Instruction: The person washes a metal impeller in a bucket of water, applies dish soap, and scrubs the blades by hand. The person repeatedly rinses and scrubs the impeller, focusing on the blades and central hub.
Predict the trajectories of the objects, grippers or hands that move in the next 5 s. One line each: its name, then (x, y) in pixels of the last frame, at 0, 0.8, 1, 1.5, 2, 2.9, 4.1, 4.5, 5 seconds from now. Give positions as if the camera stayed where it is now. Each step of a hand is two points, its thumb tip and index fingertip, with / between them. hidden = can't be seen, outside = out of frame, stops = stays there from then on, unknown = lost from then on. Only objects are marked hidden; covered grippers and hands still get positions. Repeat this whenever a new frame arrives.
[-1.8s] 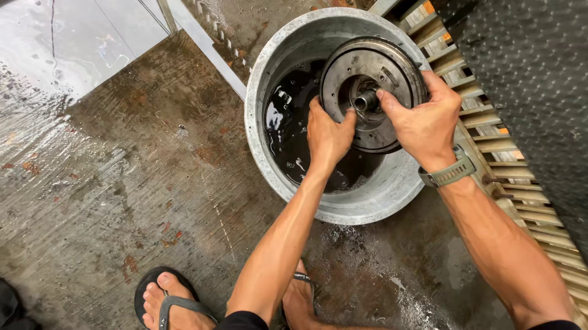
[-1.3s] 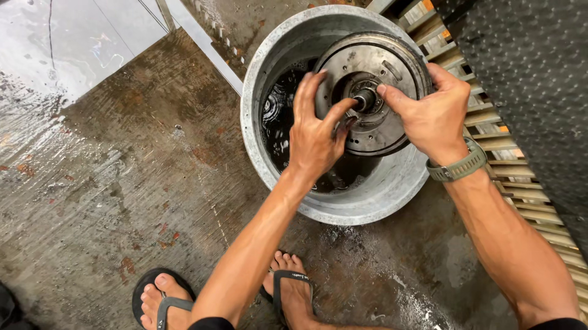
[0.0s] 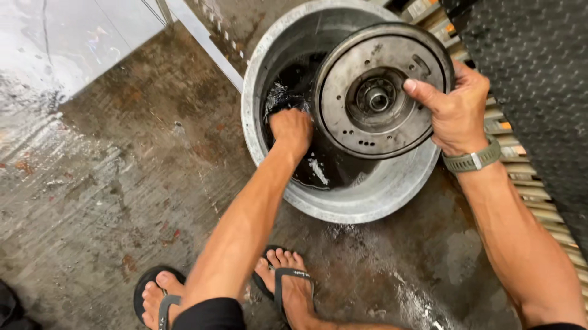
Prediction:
round metal impeller with blades: (381, 92) (332, 104) (322, 103) (327, 107) (348, 97) (325, 104) (325, 120) (327, 121) (331, 120)
left hand: (300, 124)/(300, 133) (305, 90)/(301, 97) (305, 83)/(290, 96) (297, 85)/(300, 99) (334, 72)/(309, 74) (291, 90)/(303, 91) (299, 107)/(285, 114) (301, 106)/(290, 115) (302, 97)/(297, 114)
right hand: (406, 82)/(418, 68) (386, 96)/(379, 104) (378, 110)/(374, 121) (368, 110)/(365, 117) (358, 104)/(382, 83) (367, 114)/(362, 126) (334, 115)/(357, 118) (338, 115)/(359, 120) (353, 109)/(366, 110)

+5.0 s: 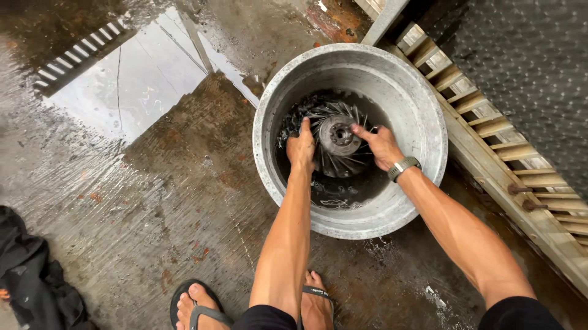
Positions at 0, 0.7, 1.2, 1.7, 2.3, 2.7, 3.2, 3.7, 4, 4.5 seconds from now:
round metal impeller with blades: (337, 138) (232, 135) (65, 242) outside (38, 315) (47, 316) (32, 329) (46, 319) (42, 326) outside
left hand: (307, 120)/(306, 135) (138, 137)/(171, 107) outside outside outside outside outside outside outside outside
right hand: (355, 126)/(372, 127) (251, 91)/(234, 94) (42, 180)/(61, 183) outside/(65, 267) (5, 258)/(63, 258) (15, 263)/(74, 247) outside/(47, 249) (14, 254)/(77, 250) (19, 255)/(74, 262) (4, 261)/(65, 268)

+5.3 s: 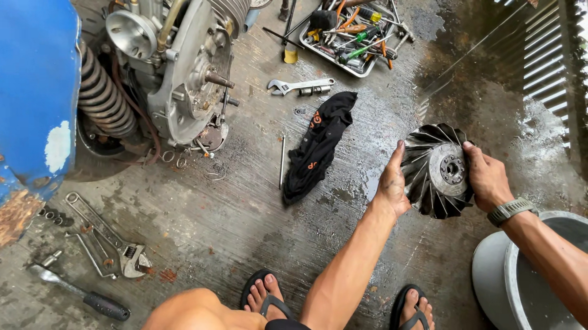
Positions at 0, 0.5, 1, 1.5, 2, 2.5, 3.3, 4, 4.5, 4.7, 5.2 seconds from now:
round metal impeller with blades: (439, 171) (440, 172) (442, 170) (414, 135) (403, 132) (405, 135) (393, 139) (396, 140) stops
left hand: (401, 142)/(402, 146) (398, 142)/(399, 145) (400, 141)/(400, 146) (351, 124)/(374, 121) (339, 125)/(354, 123) (347, 126)/(363, 125) (343, 127)/(346, 130) (345, 130)/(349, 130) (343, 132)/(349, 132) (344, 133)/(346, 131) (350, 128)/(360, 129)
right hand: (468, 140)/(477, 169) (469, 140)/(466, 170) (474, 139)/(470, 165) (446, 104)/(453, 99) (439, 98)/(442, 95) (436, 104)/(437, 97) (427, 114)/(427, 104) (429, 113)/(431, 108) (428, 112)/(428, 104) (427, 112)/(427, 104) (434, 117)/(432, 108)

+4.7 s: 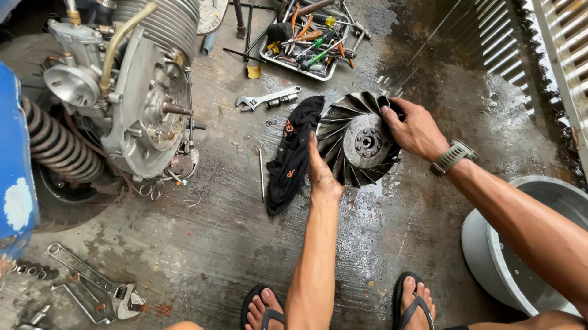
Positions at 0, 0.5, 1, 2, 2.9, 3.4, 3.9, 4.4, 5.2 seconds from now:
round metal impeller with blades: (360, 139) (363, 141) (380, 146) (401, 140) (380, 148) (433, 122) (491, 186) (578, 267) outside
left hand: (310, 140)/(315, 136) (315, 135)/(327, 133) (332, 132)/(341, 126) (384, 99)/(370, 115) (362, 109)/(352, 120) (436, 84)/(421, 93) (502, 148)/(490, 162) (587, 229)/(567, 240) outside
right hand: (385, 107)/(385, 99) (392, 110)/(390, 102) (405, 118)/(407, 114) (436, 120)/(424, 136) (419, 132)/(408, 148) (471, 105)/(453, 124) (523, 202)/(523, 193) outside outside

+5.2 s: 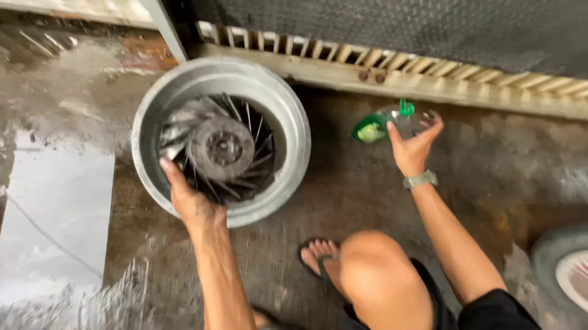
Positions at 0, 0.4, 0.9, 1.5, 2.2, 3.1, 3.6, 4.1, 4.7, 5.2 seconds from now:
round metal impeller with blades: (219, 148) (225, 158) (220, 169) (215, 170) (220, 174) (221, 170) (224, 171) (223, 170) (227, 168) (218, 179)
green dish soap bottle: (388, 124) (379, 121) (316, 119) (296, 112) (263, 109) (287, 124) (347, 108) (360, 129) (350, 148) (350, 148)
left hand: (161, 147)/(183, 143) (177, 163)/(198, 158) (172, 185)/(198, 170) (169, 190)/(194, 174) (176, 199)/(194, 175) (173, 190)/(196, 172) (175, 194)/(195, 173) (180, 200)/(191, 174) (178, 193)/(203, 170) (172, 208)/(192, 181)
right hand: (391, 124)/(433, 112) (366, 120)/(390, 107) (304, 128)/(301, 106) (267, 132)/(257, 128) (235, 115)/(213, 127) (278, 126)/(261, 119) (335, 111)/(356, 88) (360, 127)/(385, 109) (214, 200)/(187, 167) (215, 190)/(184, 162)

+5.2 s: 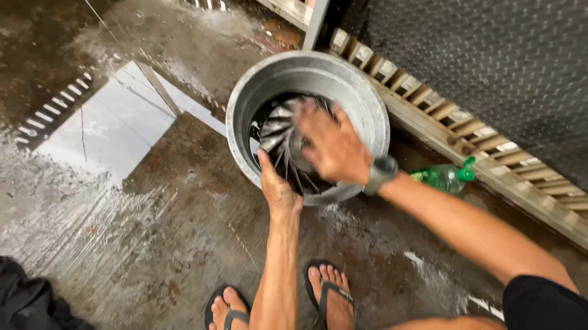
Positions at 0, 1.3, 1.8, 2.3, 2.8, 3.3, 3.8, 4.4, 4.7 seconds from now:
round metal impeller with blades: (304, 144) (300, 140) (301, 139) (297, 139) (294, 134) (264, 140) (271, 154) (258, 154) (262, 153)
left hand: (258, 142)/(279, 135) (255, 156)/(267, 147) (252, 155)/(271, 141) (247, 152)/(266, 141) (241, 145)/(261, 132) (199, 171)/(231, 157) (220, 192)/(234, 178) (210, 183)/(232, 160) (214, 189)/(228, 169)
right hand: (299, 149)/(292, 110) (289, 162)/(277, 128) (282, 177)/(265, 142) (287, 179)/(279, 138) (281, 137)/(268, 92) (237, 191)/(224, 142) (245, 178)/(248, 132) (249, 198)/(240, 160) (244, 179)/(235, 139)

